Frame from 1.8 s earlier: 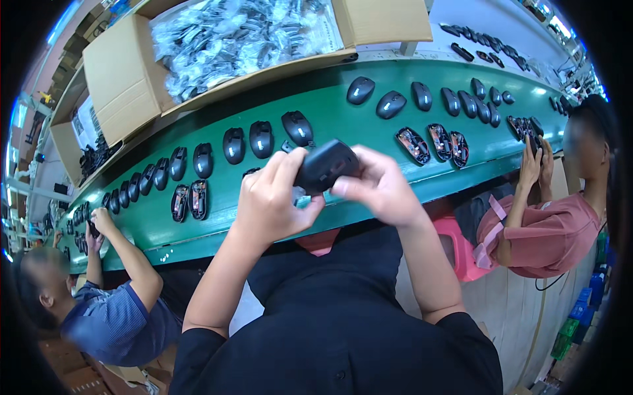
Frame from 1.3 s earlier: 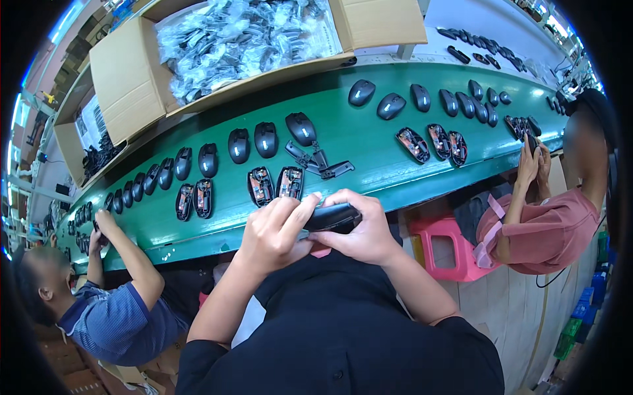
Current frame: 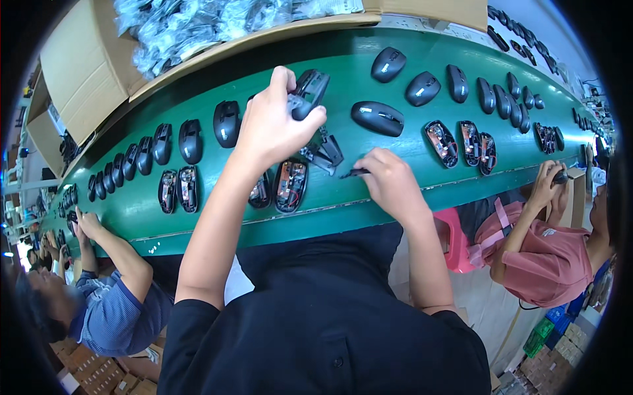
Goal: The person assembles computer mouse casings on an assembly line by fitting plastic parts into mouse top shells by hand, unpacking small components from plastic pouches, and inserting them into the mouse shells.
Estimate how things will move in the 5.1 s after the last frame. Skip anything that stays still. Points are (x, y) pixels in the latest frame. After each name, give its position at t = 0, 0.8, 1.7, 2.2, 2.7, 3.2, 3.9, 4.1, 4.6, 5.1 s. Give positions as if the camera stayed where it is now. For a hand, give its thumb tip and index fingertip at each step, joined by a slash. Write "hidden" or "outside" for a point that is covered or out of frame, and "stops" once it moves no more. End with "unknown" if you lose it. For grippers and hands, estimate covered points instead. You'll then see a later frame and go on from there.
black mouse top shell: (307, 94) (289, 263) (319, 270) (321, 214) (340, 88) (330, 87) stops
black mouse top shell: (261, 111) (261, 111) (261, 111) (261, 111) (261, 111) (266, 106) (280, 228) (280, 229) (270, 232) (279, 230)
black plastic strip: hidden hidden (334, 152) (334, 152) (336, 152) (354, 137) (282, 229) (284, 234) (277, 248) hidden
left hand: (315, 108)/(285, 89) (314, 258)/(308, 207) (302, 267)/(312, 264) (303, 228)/(316, 209) (342, 98)/(331, 83) (285, 120)/(249, 115) (278, 248)/(285, 201) (275, 248)/(277, 202) (261, 250)/(247, 219) (267, 243)/(258, 214)
right hand: (363, 179)/(359, 167) (310, 273)/(283, 249) (305, 278)/(308, 254) (302, 233)/(302, 179) (334, 159)/(340, 141) (356, 140)/(358, 131) (315, 235)/(290, 239) (302, 249)/(290, 237) (301, 236)/(301, 225) (262, 252)/(273, 217)

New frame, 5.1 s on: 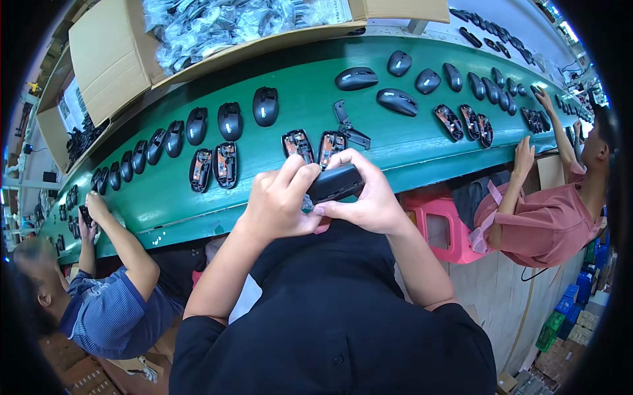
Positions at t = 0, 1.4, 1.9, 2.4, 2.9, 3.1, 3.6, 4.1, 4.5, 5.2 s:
black mouse top shell: (334, 184) (315, 83) stops
black mouse top shell: (265, 106) (282, 99) (288, 143) (294, 162) (295, 169) (296, 174) (276, 109) (277, 97) stops
black mouse top shell: (229, 120) (229, 120) (229, 120) (229, 120) (229, 120) (229, 120) (229, 120) (231, 114) (243, 114) (242, 164)
black plastic strip: (341, 113) (347, 88) (307, 135) (307, 171) hidden hidden hidden hidden hidden hidden
black plastic strip: (357, 138) (357, 138) (357, 138) (357, 138) (357, 138) (357, 138) (353, 135) (363, 120) (280, 123) (262, 171)
left hand: (316, 204)/(317, 168) (288, 119)/(265, 109) (297, 172)/(287, 136) (294, 187)/(278, 142) (281, 183)/(286, 143) (274, 190)/(292, 149) (277, 130)/(254, 116) (252, 124)/(215, 124) (253, 131)/(235, 108) (257, 184)/(237, 153)
right hand: (318, 207)/(329, 171) (351, 92)/(356, 65) (321, 143)/(318, 104) (327, 142)/(325, 138) (294, 192)/(292, 165) (286, 189)/(289, 150) (341, 146)/(347, 123) (371, 128)/(371, 124) (291, 122)/(293, 104) (276, 150)/(283, 143)

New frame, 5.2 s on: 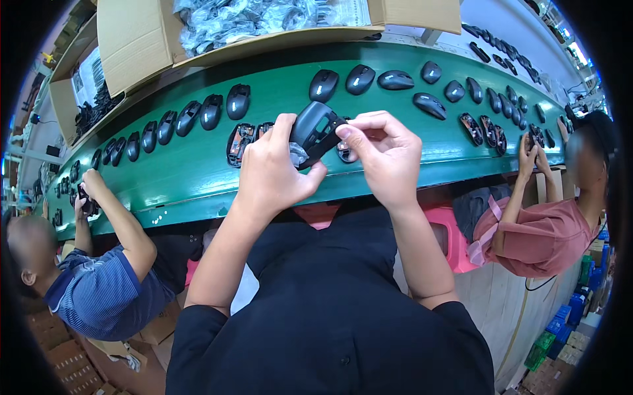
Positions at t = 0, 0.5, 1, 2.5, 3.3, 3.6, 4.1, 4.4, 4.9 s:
black mouse top shell: (315, 133) (328, 159) (326, 191) (316, 69) stops
left hand: (313, 160)/(299, 126) (316, 180)/(312, 138) (303, 207)/(319, 167) (234, 221)/(264, 183) (225, 264)/(236, 243) (231, 298)/(235, 305) (255, 289)/(248, 295) (282, 287)/(285, 286) (249, 301)/(244, 306)
right hand: (347, 126)/(353, 121) (331, 169)/(333, 155) (315, 211)/(315, 173) (255, 249)/(240, 220) (254, 285)/(230, 265) (263, 275)/(252, 266) (285, 235)/(282, 232) (288, 233)/(287, 230) (284, 237)/(282, 234)

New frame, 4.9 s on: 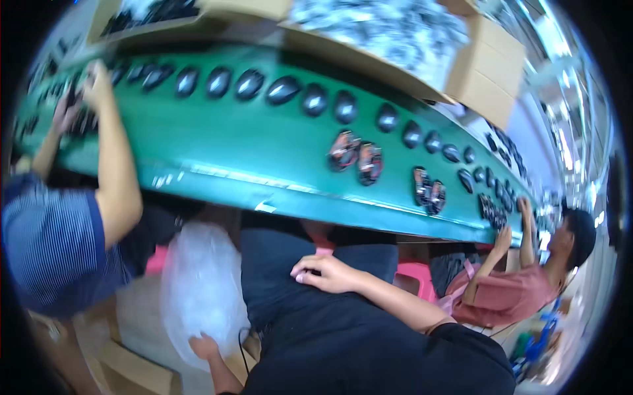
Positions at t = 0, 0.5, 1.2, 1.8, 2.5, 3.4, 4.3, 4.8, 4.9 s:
clear plastic pouch: hidden hidden (426, 80) (430, 109) (425, 134) (426, 150) (434, 153) (437, 140) (431, 129)
left hand: (200, 332)/(192, 336) (358, 208)/(339, 218) (423, 61)/(419, 59) (428, 112)/(438, 91) (440, 132)/(447, 118) (420, 141)/(439, 128) (440, 139)/(437, 137) (446, 114)/(447, 117) (444, 105)/(444, 108)
right hand: (300, 279)/(294, 274) (425, 151)/(424, 148) (439, 91)/(438, 89) (429, 110)/(434, 102) (435, 138)/(436, 136) (447, 152)/(446, 154) (449, 146)/(449, 150) (465, 133)/(463, 136) (465, 118)/(461, 122)

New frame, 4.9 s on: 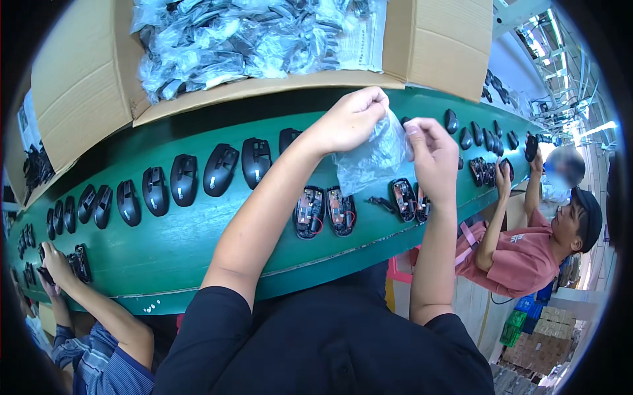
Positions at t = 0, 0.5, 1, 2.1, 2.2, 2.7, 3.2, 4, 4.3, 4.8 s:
clear plastic pouch: (372, 153) (332, 125) (362, 148) (203, 275) (204, 272) (180, 215) (191, 260) (192, 250) (190, 267) (179, 286)
clear plastic pouch: hidden (336, 45) (404, 110) (214, 222) (219, 212) (206, 217) (194, 264) (193, 251) (191, 268) (179, 287)
black plastic strip: (382, 204) (382, 204) (382, 204) hidden hidden hidden (382, 212) (263, 241) stops
black plastic strip: hidden (363, 155) (363, 155) (363, 155) (363, 155) (363, 155) (363, 155) (369, 152) (371, 150) (261, 226)
left hand: (382, 112)/(384, 115) (355, 85)/(347, 97) (392, 111)/(391, 96) (215, 261)/(199, 264) (213, 264)/(199, 256) (200, 207)/(198, 196) (183, 237)/(176, 237) (195, 246)/(185, 230) (175, 259)/(176, 256) (181, 280)/(179, 286)
right hand: (416, 123)/(411, 127) (323, 41)/(340, 42) (411, 126)/(411, 114) (209, 211)/(202, 199) (209, 200)/(205, 187) (220, 217)/(213, 202) (380, 203)/(386, 190) (338, 174)/(346, 164) (365, 154)/(376, 150) (281, 160)/(288, 139)

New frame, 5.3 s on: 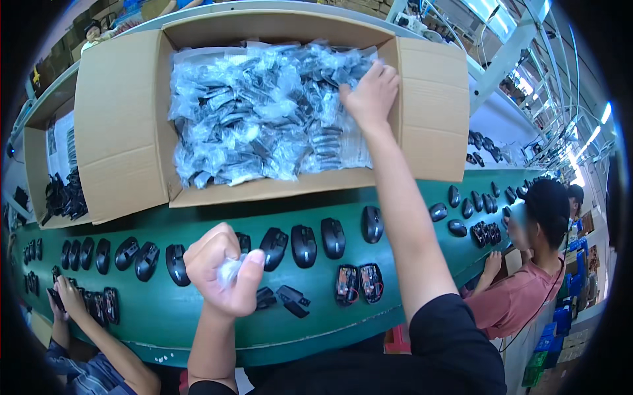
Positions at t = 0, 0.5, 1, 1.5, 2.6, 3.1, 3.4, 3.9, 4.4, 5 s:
clear plastic pouch: (230, 271) (188, 228) (290, 262) hidden hidden (273, 268) (246, 306) (236, 314) (242, 311) (248, 316)
clear plastic pouch: (230, 271) (188, 228) (290, 262) hidden hidden hidden hidden hidden hidden hidden
clear plastic pouch: hidden hidden hidden hidden (366, 114) (300, 240) (269, 277) (270, 291) (275, 282) (289, 294)
left hand: (257, 253)/(229, 267) (216, 199)/(196, 224) (307, 259)/(291, 259) (275, 314)/(270, 322) (260, 309)/(261, 304) (298, 262)/(295, 258) (246, 271)/(246, 275) (254, 303)/(244, 276) (265, 302)/(258, 277) (253, 287)/(259, 277)
right hand: (343, 87)/(378, 65) (339, 90)/(356, 52) (354, 84)/(370, 65) (364, 76)/(381, 53) (361, 112)/(365, 107) (305, 233)/(308, 230) (294, 269)/(287, 246) (296, 284)/(277, 269) (293, 299)/(265, 262) (300, 280)/(294, 265)

